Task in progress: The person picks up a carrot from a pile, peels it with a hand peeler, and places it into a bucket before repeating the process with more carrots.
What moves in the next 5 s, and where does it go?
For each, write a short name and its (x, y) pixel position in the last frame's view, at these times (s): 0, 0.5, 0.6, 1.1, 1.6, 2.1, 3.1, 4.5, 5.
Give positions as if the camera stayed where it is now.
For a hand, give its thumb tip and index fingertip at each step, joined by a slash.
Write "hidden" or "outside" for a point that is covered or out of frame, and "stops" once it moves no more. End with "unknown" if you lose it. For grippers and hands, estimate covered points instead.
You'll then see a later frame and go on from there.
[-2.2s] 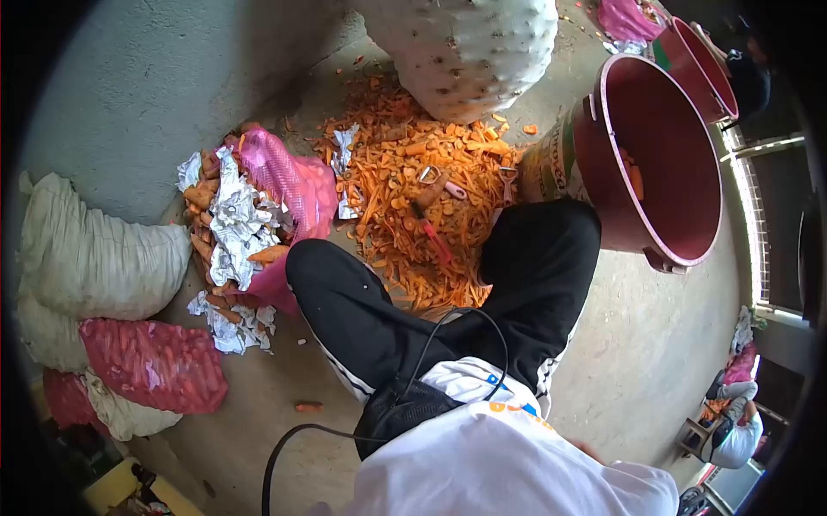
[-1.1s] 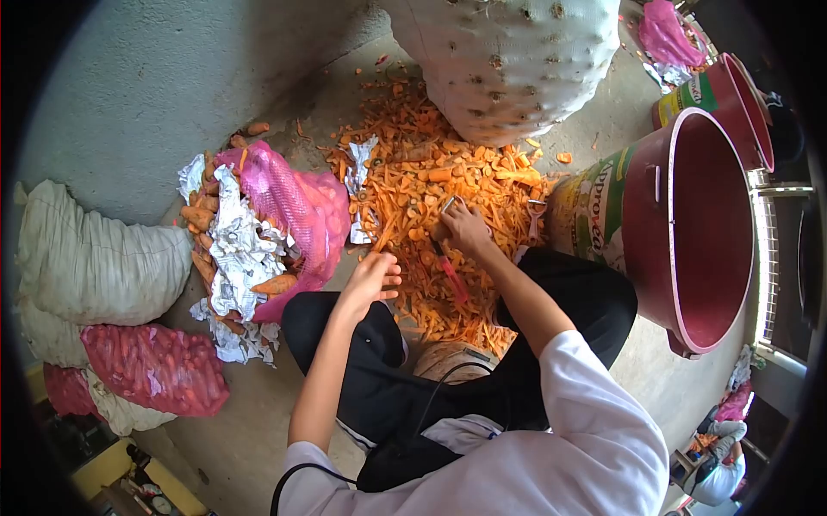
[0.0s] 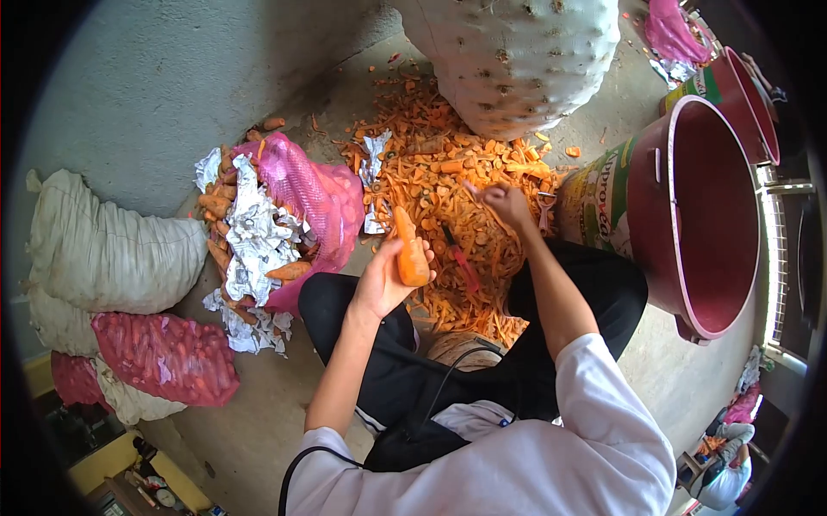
carrot: (410, 249) (430, 288) (437, 289) (438, 303) (441, 298) (444, 297) (464, 321) (442, 284) (441, 287)
pink hand peeler: (481, 195) (544, 231) (538, 239) (487, 276) (460, 288) (460, 287) (505, 204) (460, 275) (459, 275)
left hand: (398, 239)/(417, 228) (417, 271)/(440, 277) (420, 273)/(445, 282) (424, 291)/(451, 293) (427, 290)/(465, 302) (431, 291)/(462, 295) (450, 313)/(474, 313) (425, 276)/(467, 288) (427, 280)/(467, 288)
right hand: (483, 197)/(485, 196) (585, 218)/(566, 225) (567, 228)/(552, 239) (536, 249)/(522, 281) (494, 253)/(491, 284) (478, 253)/(482, 278) (527, 186)/(526, 208) (502, 236)/(499, 271) (492, 239)/(492, 268)

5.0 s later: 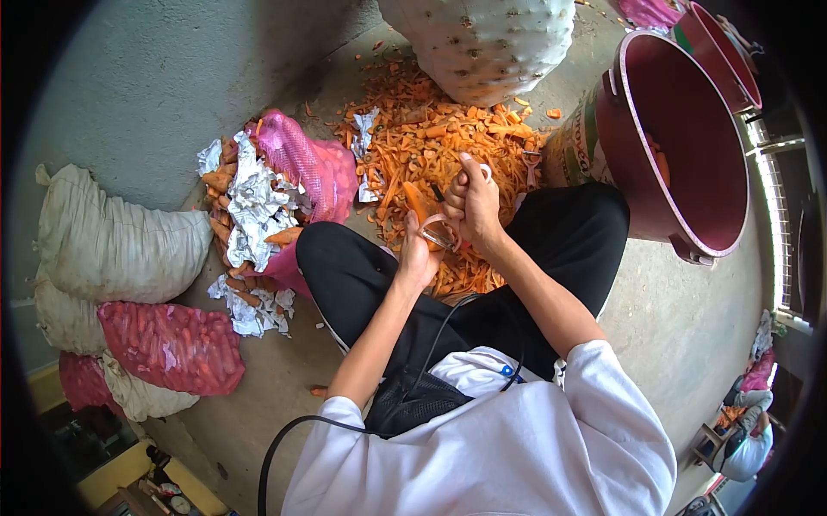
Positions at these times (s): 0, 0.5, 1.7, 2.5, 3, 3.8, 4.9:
carrot: (425, 215) (429, 214) (431, 218) (433, 221) stops
pink hand peeler: (447, 219) (449, 218) (445, 229) (448, 228) (448, 226) (445, 231) (467, 170)
left hand: (411, 210)/(450, 215) (418, 210)/(448, 211) (416, 215)/(446, 223) (415, 215)/(452, 225) (419, 215)/(451, 226) (427, 219)/(448, 220) (419, 213)/(448, 212)
right hand: (463, 155)/(467, 181) (460, 155)/(466, 175) (468, 157)/(472, 190) (465, 161)/(471, 191) (465, 159)/(471, 188) (445, 164)/(458, 186) (478, 113)/(475, 146)

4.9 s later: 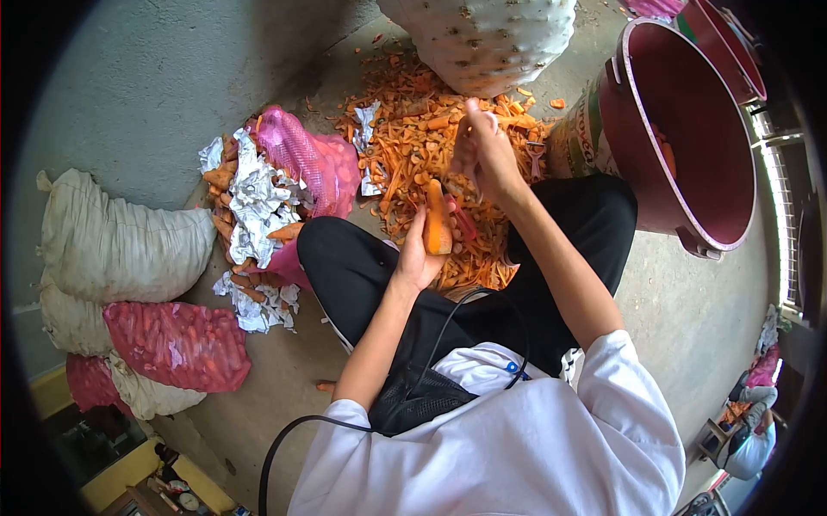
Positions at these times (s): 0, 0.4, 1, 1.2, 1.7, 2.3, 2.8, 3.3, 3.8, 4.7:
carrot: (437, 219) (426, 215) (429, 210) (428, 215) (429, 215) (443, 243) (440, 225) (426, 219) (441, 243) (454, 228)
pink hand peeler: (467, 161) (445, 225) (448, 222) (449, 219) (449, 218) (455, 208) (474, 131) (495, 138) (451, 211) (472, 154)
left hand: (419, 206)/(449, 204) (406, 208)/(452, 218) (408, 206)/(454, 221) (407, 206)/(453, 216) (409, 207)/(451, 212) (426, 220)/(453, 215) (424, 213)/(452, 215) (403, 208)/(436, 208) (408, 210)/(455, 223) (467, 251)/(463, 240)
right hand: (477, 103)/(475, 136) (460, 160)/(470, 188) (462, 159)/(472, 181) (467, 160)/(477, 180) (461, 160)/(472, 175) (459, 148)/(470, 161) (481, 86)/(477, 104) (472, 134)/(482, 147) (449, 138)/(462, 166) (479, 106)/(488, 127)

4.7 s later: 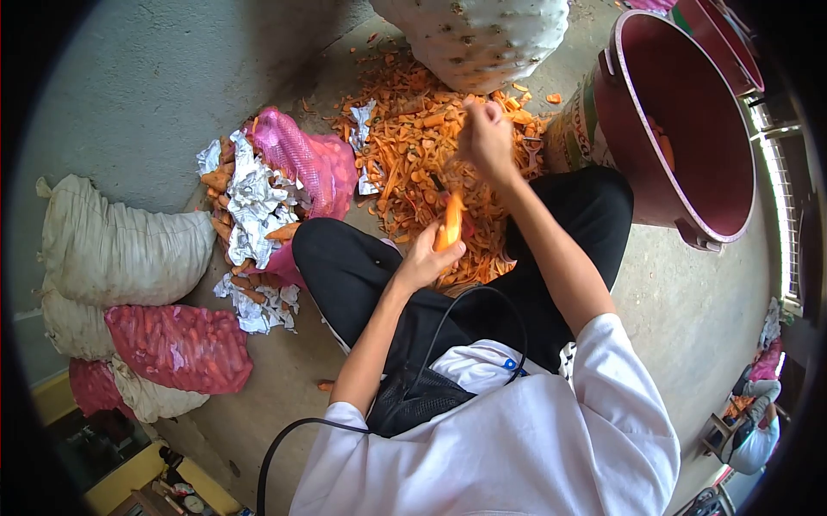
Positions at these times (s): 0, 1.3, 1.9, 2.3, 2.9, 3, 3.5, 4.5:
carrot: (450, 224) (420, 212) (431, 225) (430, 219) (416, 213) (415, 214) (428, 232) (416, 214)
pink hand peeler: (465, 150) (437, 219) (443, 210) (470, 147) (433, 219) (435, 217) (438, 214) (432, 226)
left hand: (462, 247)/(459, 236) (396, 204)/(441, 207) (413, 215)/(443, 220) (411, 205)/(438, 209) (394, 203)/(431, 205) (394, 202)/(430, 204) (415, 212)/(438, 212) (393, 207)/(429, 207)
right hand: (471, 101)/(480, 121) (445, 150)/(457, 181) (450, 135)/(461, 158) (486, 94)/(494, 117) (448, 150)/(462, 183) (449, 149)/(462, 180) (434, 144)/(451, 168) (439, 160)/(453, 191)

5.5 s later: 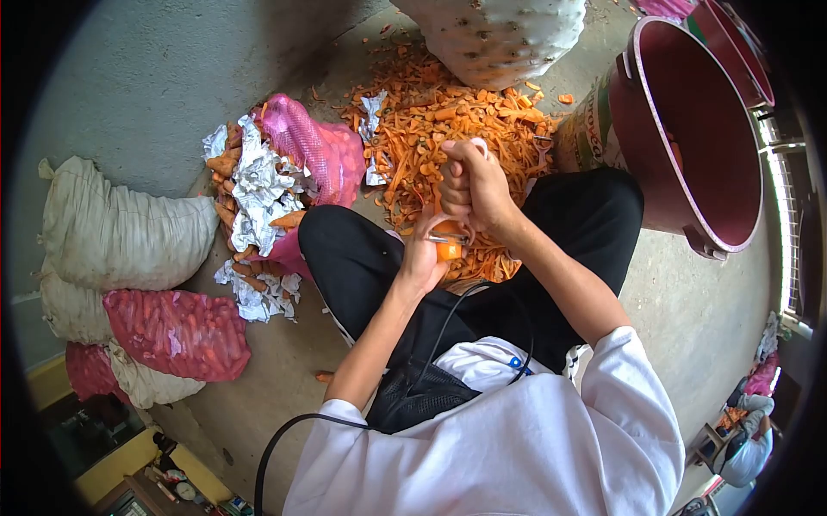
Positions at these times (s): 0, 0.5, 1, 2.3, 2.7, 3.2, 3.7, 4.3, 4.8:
carrot: (447, 240) (444, 234) (435, 231) (415, 212) (417, 213) (420, 217) (422, 221) (430, 232) (446, 243)
pink hand peeler: (451, 218) (455, 190) (490, 130) (456, 177) (438, 217) (436, 227) (436, 228) (447, 200) (460, 145)
left hand: (433, 208)/(454, 212) (424, 212)/(454, 222) (416, 216)/(447, 229) (399, 202)/(421, 203) (400, 204)/(428, 208) (411, 210)/(435, 208) (419, 213)/(431, 209) (417, 222)/(436, 218) (425, 228)/(456, 236)
right hand: (451, 139)/(470, 167) (460, 116)/(483, 144) (505, 77)/(515, 100) (455, 134)/(443, 143) (464, 135)/(456, 172) (447, 148)/(446, 187) (442, 146)/(446, 184) (457, 128)/(463, 162) (466, 92)/(478, 121)

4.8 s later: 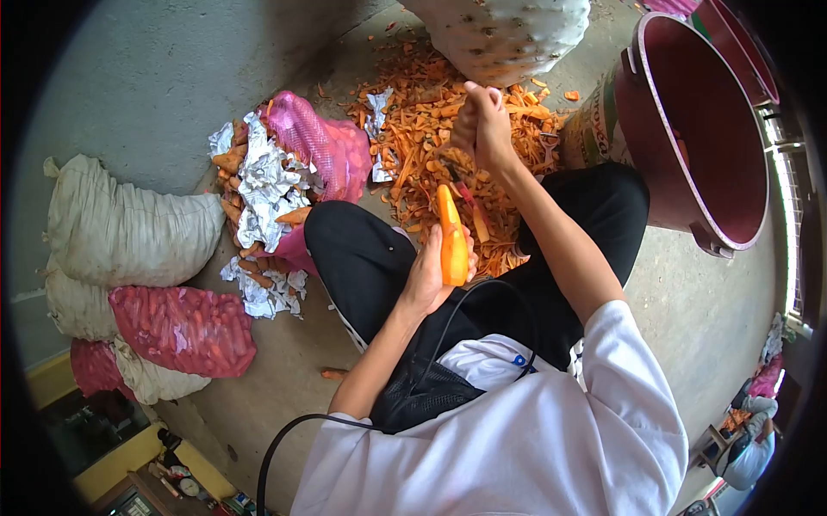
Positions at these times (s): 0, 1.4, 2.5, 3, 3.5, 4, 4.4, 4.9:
carrot: (451, 237) (442, 226) (450, 237) (446, 245) (448, 239) (447, 230) (448, 224) (438, 214)
pink hand peeler: (465, 139) (449, 218) (465, 141) (456, 210) (458, 206) (466, 169) (470, 147) (469, 166)
left hand: (431, 222)/(462, 231) (430, 211)/(447, 207) (433, 222)/(464, 237) (433, 218)/(458, 223) (432, 213)/(458, 221) (428, 215)/(459, 225) (429, 213)/(462, 226) (419, 202)/(451, 206)
right hand: (470, 87)/(483, 115) (445, 134)/(461, 166) (474, 86)/(489, 117) (446, 132)/(466, 163) (457, 130)/(477, 164) (491, 96)/(510, 136) (487, 89)/(503, 123) (438, 159)/(452, 167)

